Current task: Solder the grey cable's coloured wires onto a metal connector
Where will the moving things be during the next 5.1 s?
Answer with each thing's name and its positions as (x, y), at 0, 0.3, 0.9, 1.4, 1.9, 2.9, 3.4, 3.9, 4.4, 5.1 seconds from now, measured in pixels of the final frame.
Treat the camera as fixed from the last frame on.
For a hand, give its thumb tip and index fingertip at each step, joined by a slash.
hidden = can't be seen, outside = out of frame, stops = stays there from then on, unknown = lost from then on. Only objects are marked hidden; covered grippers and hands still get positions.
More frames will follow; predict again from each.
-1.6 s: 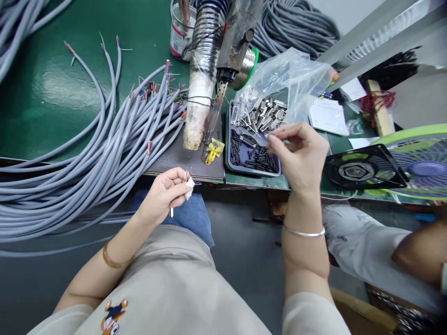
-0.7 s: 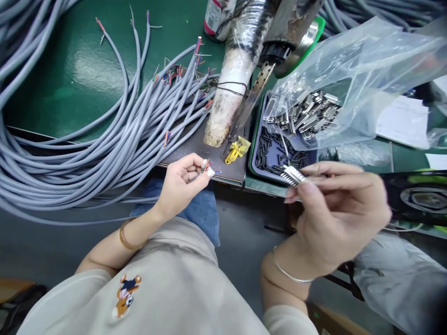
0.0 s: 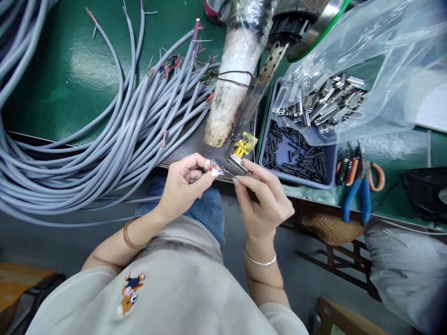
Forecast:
grey cable with coloured wires: (210, 169) (210, 170) (211, 163) (212, 162) (212, 162) (211, 160) (212, 159) (211, 162) (211, 159) (211, 158)
metal D-sub connector: (237, 165) (230, 167) (230, 162) (230, 162) (230, 162) (230, 163) (230, 160) (228, 162) (230, 158) (227, 157)
left hand: (224, 170)/(212, 175) (227, 173)/(213, 175) (225, 165)/(213, 170) (228, 165)/(214, 170) (235, 164)/(215, 171) (238, 159)/(211, 169) (240, 159)/(214, 169) (235, 166)/(215, 170) (236, 160)/(211, 168) (228, 160)/(212, 166)
right hand: (235, 179)/(230, 181) (231, 183)/(227, 184) (234, 173)/(240, 184) (234, 174)/(237, 183) (233, 174)/(237, 182) (230, 172)/(233, 180) (231, 172)/(234, 180) (233, 171)/(236, 180) (228, 168)/(231, 174) (226, 167)/(229, 170)

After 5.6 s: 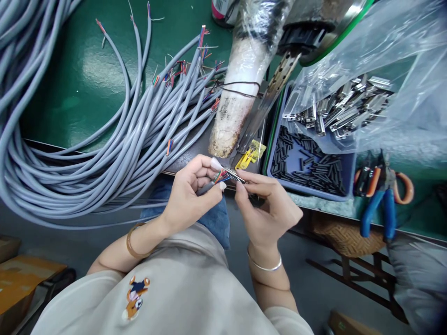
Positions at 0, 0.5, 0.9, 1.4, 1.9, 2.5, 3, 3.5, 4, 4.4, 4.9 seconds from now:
grey cable with coloured wires: (211, 183) (214, 201) (213, 200) (216, 202) (213, 199) (210, 188) (213, 189) (209, 177) (210, 183) (209, 183) (206, 180)
metal D-sub connector: (233, 176) (234, 193) (235, 193) (238, 195) (237, 194) (224, 186) (230, 182) (228, 169) (232, 176) (229, 173) (231, 170)
left hand: (229, 189)/(220, 174) (227, 208)/(232, 194) (226, 208)/(229, 191) (224, 208)/(228, 185) (230, 208)/(231, 193) (234, 201)/(211, 191) (236, 200)/(216, 193) (227, 179)/(213, 179) (229, 184)/(217, 183) (226, 186)/(215, 185) (220, 176)/(217, 180)
right hand: (236, 183)/(238, 191) (233, 201)/(229, 203) (231, 194)/(228, 200) (226, 194)/(229, 201) (234, 197)/(231, 206) (284, 215)/(287, 202) (237, 191)/(239, 194) (234, 184)/(238, 192) (240, 188)/(242, 193) (240, 187)/(242, 191) (235, 184)/(238, 194)

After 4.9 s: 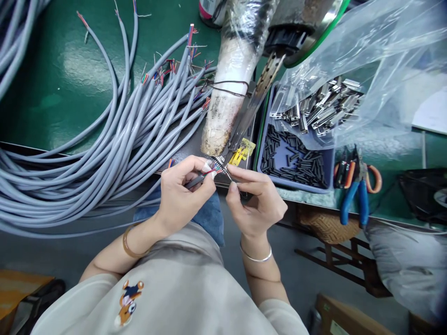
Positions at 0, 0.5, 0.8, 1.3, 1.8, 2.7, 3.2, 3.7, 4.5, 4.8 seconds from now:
grey cable with coloured wires: (199, 179) (197, 176) (199, 179) (198, 179) (199, 179) (200, 179) (201, 182) (201, 178) (204, 196) (203, 196)
metal D-sub connector: (223, 168) (222, 166) (220, 166) (219, 166) (220, 166) (223, 167) (222, 169) (225, 165) (225, 180) (227, 188)
left hand: (213, 175)/(210, 179) (213, 171)/(209, 176) (214, 176)/(210, 178) (213, 174)/(207, 178) (218, 175)/(208, 178) (215, 177)/(211, 180) (215, 181)/(208, 184) (218, 175)/(212, 178) (225, 201)/(214, 185) (224, 198)/(208, 193)
right hand: (227, 182)/(231, 192) (226, 178)/(230, 187) (226, 180)/(231, 189) (226, 179)/(229, 184) (226, 178)/(229, 184) (228, 178)/(231, 183) (236, 183)/(240, 181) (228, 177)/(233, 178) (231, 194)/(223, 189) (250, 201)/(251, 190)

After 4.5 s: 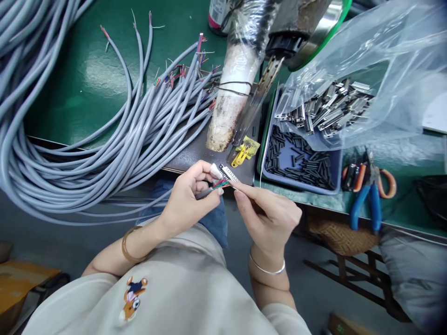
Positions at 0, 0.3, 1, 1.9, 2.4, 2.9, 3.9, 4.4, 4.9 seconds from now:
grey cable with coloured wires: (208, 190) (208, 189) (207, 173) (210, 167) (211, 167) (211, 166) (209, 202) (207, 195) (202, 182)
metal D-sub connector: (229, 175) (231, 182) (227, 164) (227, 162) (227, 162) (229, 163) (236, 199) (229, 188) (221, 173)
thin solder wire: (261, 172) (264, 175) (259, 137) hidden hidden hidden (255, 174) (256, 166) (243, 163)
left hand: (229, 194)/(219, 180) (227, 190)/(212, 187) (224, 173)/(212, 173) (235, 168)/(213, 169) (240, 166)/(215, 168) (235, 168)/(214, 168) (235, 212)/(214, 195) (223, 201)/(216, 201) (214, 191)/(209, 183)
right hand: (234, 189)/(227, 184) (252, 195)/(253, 183) (232, 176)/(235, 181) (231, 171)/(236, 179) (232, 172)/(236, 179) (232, 173)/(235, 179) (234, 203)/(241, 205) (244, 186)/(244, 188) (233, 189)/(233, 191)

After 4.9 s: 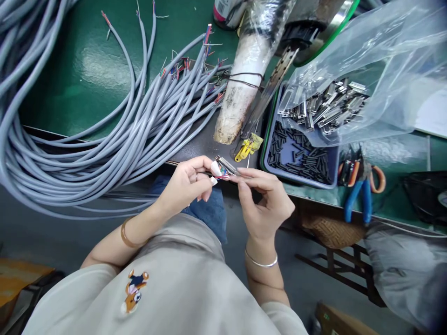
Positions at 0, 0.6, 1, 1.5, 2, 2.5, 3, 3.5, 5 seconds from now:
grey cable with coloured wires: (208, 175) (199, 188) (200, 189) (211, 181) (218, 162) (221, 156) (217, 164) (212, 165) (207, 192)
metal D-sub connector: (227, 167) (219, 182) (220, 183) (226, 173) (232, 160) (235, 157) (233, 157) (234, 155) (243, 183)
left hand: (220, 184)/(216, 176) (203, 193)/(196, 188) (206, 196)/(202, 195) (228, 187)/(211, 184) (232, 164)/(219, 166) (239, 155)/(219, 160) (232, 163)/(222, 169) (228, 161)/(222, 167) (226, 194)/(230, 192)
right hand: (238, 182)/(239, 184) (222, 200)/(226, 210) (226, 199)/(226, 205) (231, 183)/(237, 187) (236, 174)/(240, 181) (236, 168)/(239, 178) (239, 170)/(242, 178) (236, 165)/(240, 171) unknown

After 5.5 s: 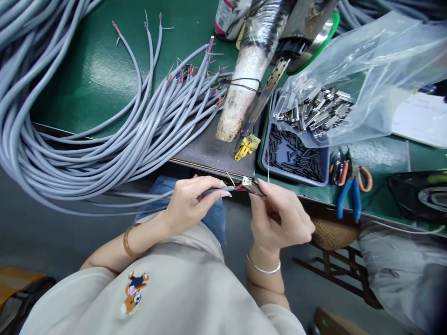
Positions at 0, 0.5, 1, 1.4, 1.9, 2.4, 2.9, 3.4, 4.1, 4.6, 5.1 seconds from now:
grey cable with coloured wires: (213, 190) (214, 188) (209, 205) (206, 186) (212, 179) (213, 178) (213, 183) (218, 190) (216, 183) (211, 178) (211, 163)
metal D-sub connector: (251, 185) (241, 171) (255, 205) (238, 175) (235, 168) (235, 167) (235, 171) (240, 175) (236, 171) (232, 167) (230, 153)
thin solder wire: (268, 165) (252, 167) (274, 144) (290, 128) (268, 154) (265, 158) (263, 157) (262, 154) (261, 158) (261, 161) hidden
black heat-shrink sleeve: hidden hidden (300, 153) (301, 155) (246, 188) (243, 186) (240, 185) (255, 183) (243, 180) (243, 177) hidden
left hand: (230, 192)/(223, 193) (228, 187)/(215, 194) (237, 210)/(234, 214) (225, 186)/(214, 188) (226, 180)/(219, 182) (223, 179)/(218, 181) (224, 182)/(220, 185) (229, 193)/(235, 194) (227, 184)/(227, 187) (224, 178)/(221, 181) (220, 164)/(218, 167)
right hand: (249, 189)/(255, 178) (225, 189)/(224, 193) (293, 153)/(296, 162) (304, 152)/(302, 156) (247, 188)/(244, 188) (244, 186)/(241, 187) (239, 184)/(236, 188) (247, 179)/(245, 170) (241, 176)/(237, 167) (267, 182)/(270, 172) (238, 170)/(242, 175)

